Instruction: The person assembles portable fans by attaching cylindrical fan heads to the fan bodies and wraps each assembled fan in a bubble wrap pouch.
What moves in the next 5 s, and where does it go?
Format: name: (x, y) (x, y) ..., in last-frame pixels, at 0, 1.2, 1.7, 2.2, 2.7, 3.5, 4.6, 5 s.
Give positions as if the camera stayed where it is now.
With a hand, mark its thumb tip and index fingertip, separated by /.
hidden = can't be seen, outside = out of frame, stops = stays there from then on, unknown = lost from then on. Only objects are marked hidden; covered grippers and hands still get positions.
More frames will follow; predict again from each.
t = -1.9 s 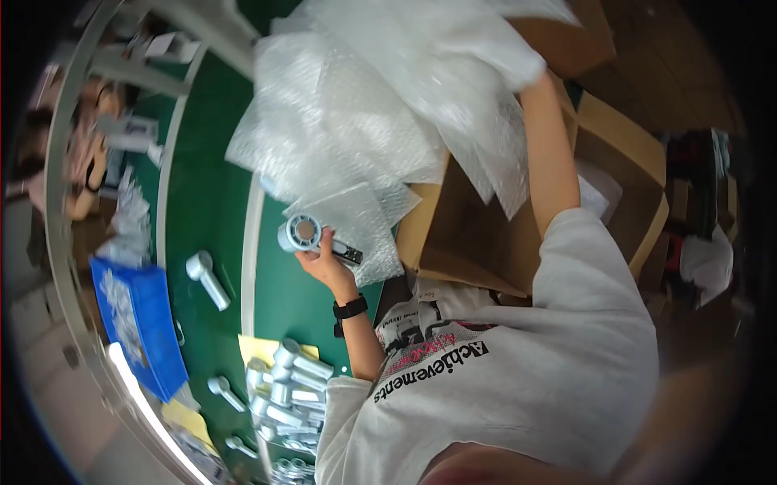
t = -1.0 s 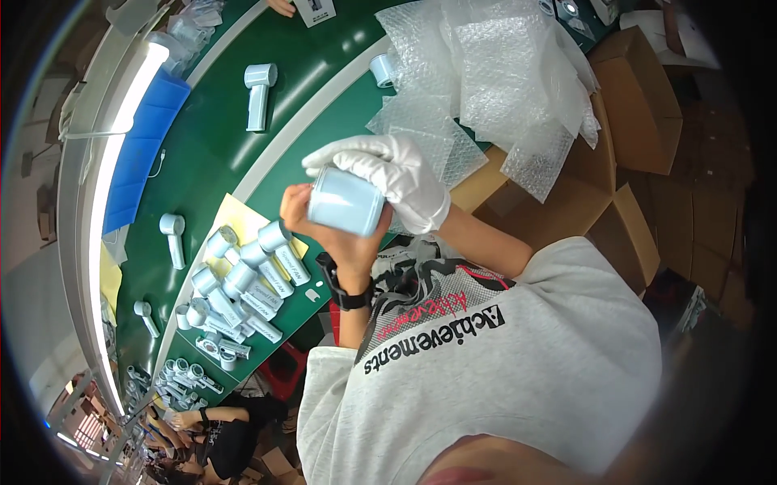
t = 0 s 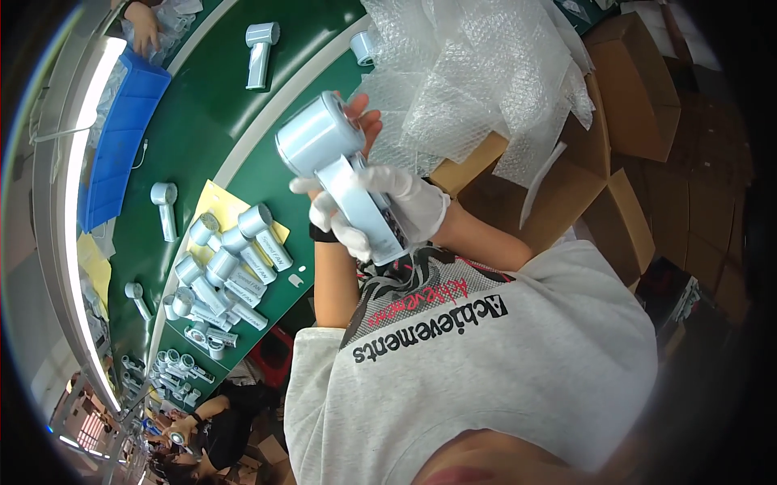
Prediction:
light blue handheld fan: (340, 176) (343, 112) (337, 177) (244, 46) (250, 8) (250, 8) hidden hidden
light blue handheld fan: (260, 52) (260, 52) (260, 52) (260, 52) outside (361, 213) (328, 208) (331, 180)
bubble wrap pouch: (398, 136) (285, 169) (277, 184) (241, 41) (246, 13) (246, 13) hidden hidden
left hand: (301, 143)/(333, 109) (322, 171)/(318, 175) (303, 167)/(304, 170) (237, 77)/(237, 72) (298, 99)/(296, 94) (332, 203)/(366, 188) (261, 204)/(311, 160) (271, 169)/(285, 131)
right hand: (345, 220)/(317, 152) (358, 169)/(321, 141) (353, 188)/(343, 172) (252, 59)/(246, 47) (321, 14)/(325, 10) (329, 168)/(313, 155) (375, 262)/(352, 266) (371, 232)/(352, 169)

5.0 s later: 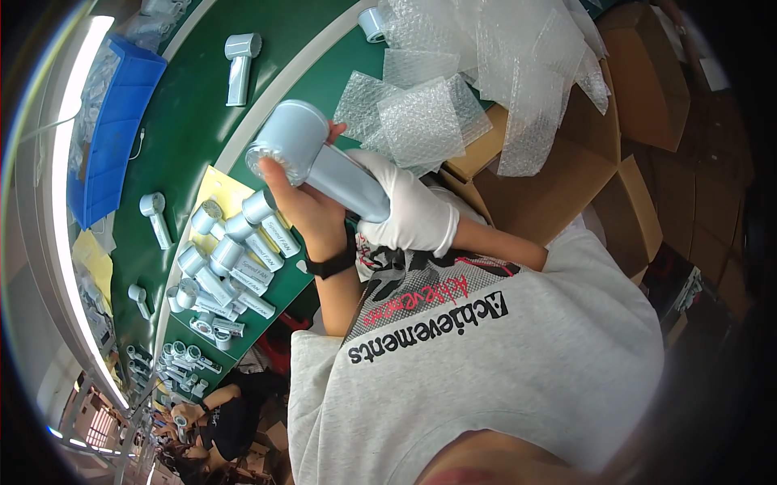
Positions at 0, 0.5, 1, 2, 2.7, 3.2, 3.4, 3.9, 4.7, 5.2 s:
light blue handheld fan: (318, 164) (352, 119) (451, 95) (319, 138) (224, 54) (236, 28) stops
light blue handheld fan: (240, 67) (240, 67) (240, 67) (240, 67) (240, 67) (281, 66) (319, 124) (388, 148) (329, 186) (318, 141)
bubble wrap pouch: (420, 122) (413, 117) (269, 126) (258, 142) (217, 53) (232, 29) stops
left hand: (258, 156)/(274, 118) (417, 151)/(403, 118) (272, 156)/(250, 141) (284, 144)/(282, 144) (230, 88)/(226, 81) (286, 103)/(285, 96) (300, 133)/(321, 113) (397, 179)/(351, 136) (259, 167)/(286, 133) (229, 143)/(273, 94)
right hand: (364, 215)/(341, 153) (363, 127)/(333, 138) (463, 128)/(416, 109) (338, 162)/(335, 154) (240, 41)/(246, 39) (313, 97)/(302, 72) (349, 121)/(346, 103) (357, 137)/(333, 107) (352, 221)/(310, 171) (355, 198)/(335, 135)

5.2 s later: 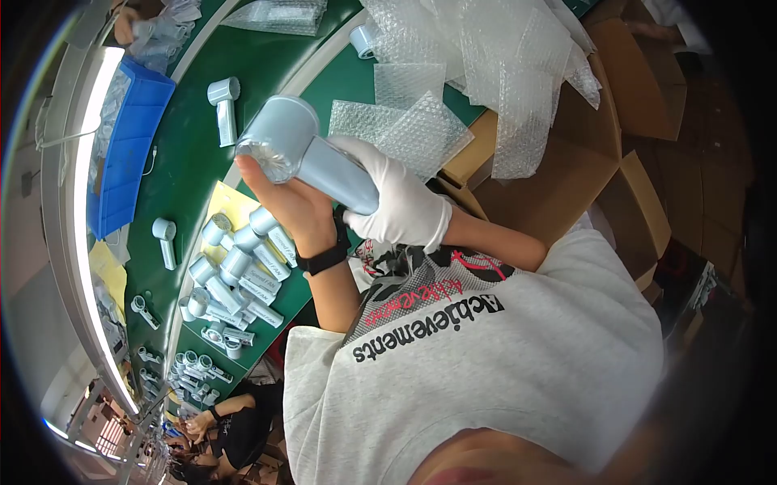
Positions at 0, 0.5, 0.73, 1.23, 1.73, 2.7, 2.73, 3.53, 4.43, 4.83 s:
light blue handheld fan: (308, 158) (320, 117) (318, 89) (350, 61) (427, 67) (332, 115) (325, 114) (237, 37) stops
light blue handheld fan: (225, 108) (225, 108) (225, 108) (225, 108) (225, 108) (225, 108) (225, 108) (261, 27) (301, 96) (329, 188)
bubble wrap pouch: (424, 139) (424, 139) (420, 125) (427, 124) (259, 150) (279, 139) (273, 138) (229, 37) stops
left hand: (229, 161)/(270, 113) (404, 161)/(403, 137) (381, 183)/(376, 163) (372, 192)/(372, 174) (203, 186)/(209, 178) (316, 128)/(319, 125) (314, 132)/(317, 128) (275, 117)/(282, 108) (375, 160)/(331, 129) (293, 211)/(296, 159)
right hand: (352, 211)/(329, 150) (340, 136)/(311, 139) (346, 121)/(314, 96) (389, 89)/(308, 95) (446, 124)/(389, 101) (347, 138)/(348, 118) (344, 139)/(344, 121) (291, 50)/(293, 43) (329, 117)/(306, 94) (334, 189)/(300, 166)

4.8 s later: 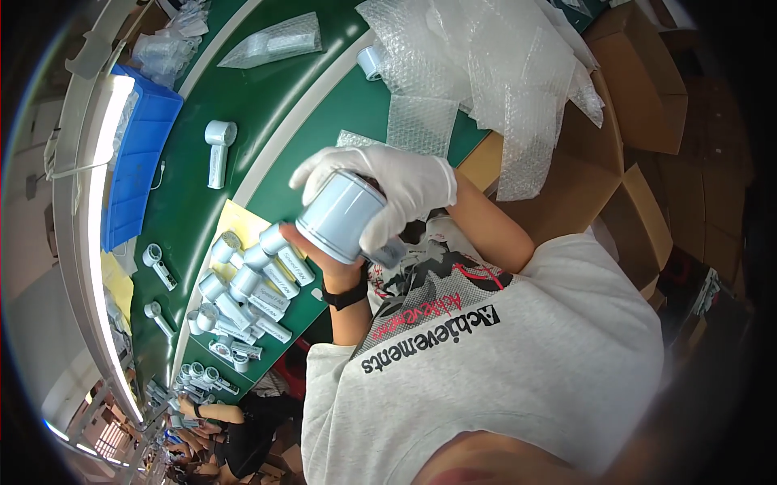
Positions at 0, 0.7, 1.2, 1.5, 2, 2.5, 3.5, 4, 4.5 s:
light blue handheld fan: (348, 221) (333, 176) (350, 164) (400, 135) (439, 154) (428, 162) (365, 170) (322, 156) (270, 131)
bubble wrap pouch: (362, 143) (362, 143) (386, 165) (357, 165) (360, 148) (337, 154) (296, 137) (270, 162) (232, 100)
left hand: (305, 229)/(307, 180) (286, 166)/(302, 134) (365, 185)/(375, 167) (399, 186)/(391, 182) (381, 180)/(375, 168) (319, 158)/(305, 145) (329, 176)/(326, 168) (301, 172)/(302, 165) (262, 150)/(262, 141)
right hand: (346, 214)/(314, 191) (369, 222)/(350, 168) (360, 162)/(336, 177) (411, 181)/(394, 163) (450, 190)/(436, 171) (432, 190)/(426, 178) (378, 198)/(372, 176) (346, 176)/(344, 154) (282, 155)/(286, 151)

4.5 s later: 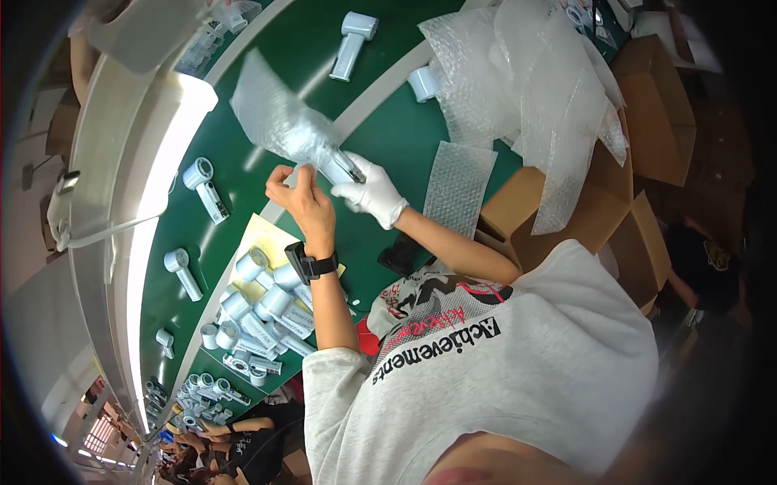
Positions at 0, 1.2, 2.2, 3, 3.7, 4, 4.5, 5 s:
light blue handheld fan: (325, 154) (301, 96) hidden hidden hidden hidden hidden hidden
light blue handheld fan: (352, 44) (334, 147) (288, 278) stops
light blue handheld fan: (205, 188) (271, 278) (291, 305) stops
light blue handheld fan: (182, 273) (182, 273) (182, 273) (195, 374) (372, 223) (421, 230) (427, 220) (422, 254)
bubble wrap pouch: (282, 115) (309, 94) (309, 94) hidden hidden hidden hidden hidden
bubble wrap pouch: (458, 188) (458, 188) (458, 188) (454, 195) (444, 172) stops
left hand: (309, 172)/(311, 163) (289, 275)/(275, 272) (220, 256)/(187, 261) (200, 360)/(194, 357) (404, 246)/(371, 221) (446, 243)/(397, 205) (450, 240)/(388, 208) (353, 234)/(381, 209)
right hand: (334, 179)/(336, 174) (350, 131)/(331, 136) (325, 286)/(303, 247) (429, 204)/(428, 171) (362, 244)/(356, 192) (409, 211)/(394, 183) (420, 210)/(409, 191) (415, 262)/(391, 225)

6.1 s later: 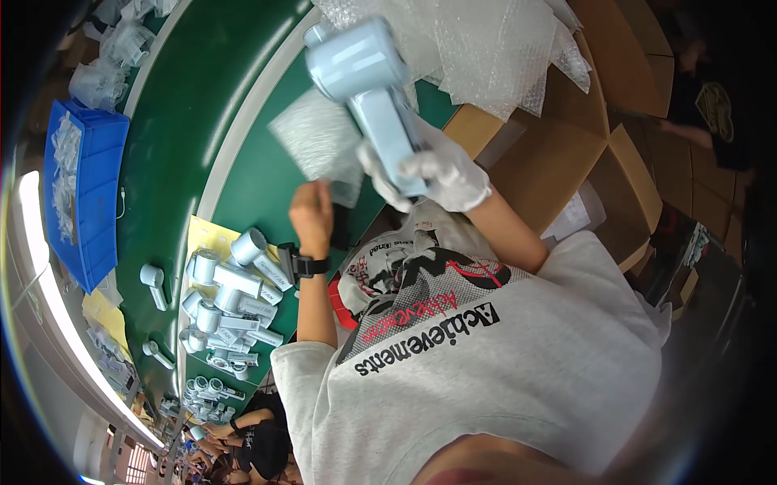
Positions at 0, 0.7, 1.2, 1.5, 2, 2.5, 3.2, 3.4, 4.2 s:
light blue handheld fan: (374, 103) (314, 145) (212, 135) (192, 39) (196, 37) (196, 37) hidden hidden hidden
light blue handheld fan: (154, 284) (154, 284) (154, 284) (154, 284) (136, 243) (292, 215) (299, 214) (307, 227) (275, 260)
bubble wrap pouch: (319, 143) (249, 109) (196, 122) (193, 35) (202, 38) (202, 38) hidden hidden hidden
left hand: (325, 190)/(323, 188) (313, 166)/(312, 160) (248, 173)/(245, 165) (170, 194)/(146, 178) (126, 238)/(123, 223) (273, 223)/(291, 186) (319, 223)/(267, 193) (331, 241)/(288, 202) (301, 264)/(243, 241)
right hand: (399, 168)/(360, 149) (339, 167)/(335, 160) (249, 155)/(242, 133) (207, 70)/(216, 57) (255, 160)/(252, 151) (259, 177)/(249, 164) (297, 210)/(261, 171) (334, 255)/(274, 200) (314, 294)/(264, 265)

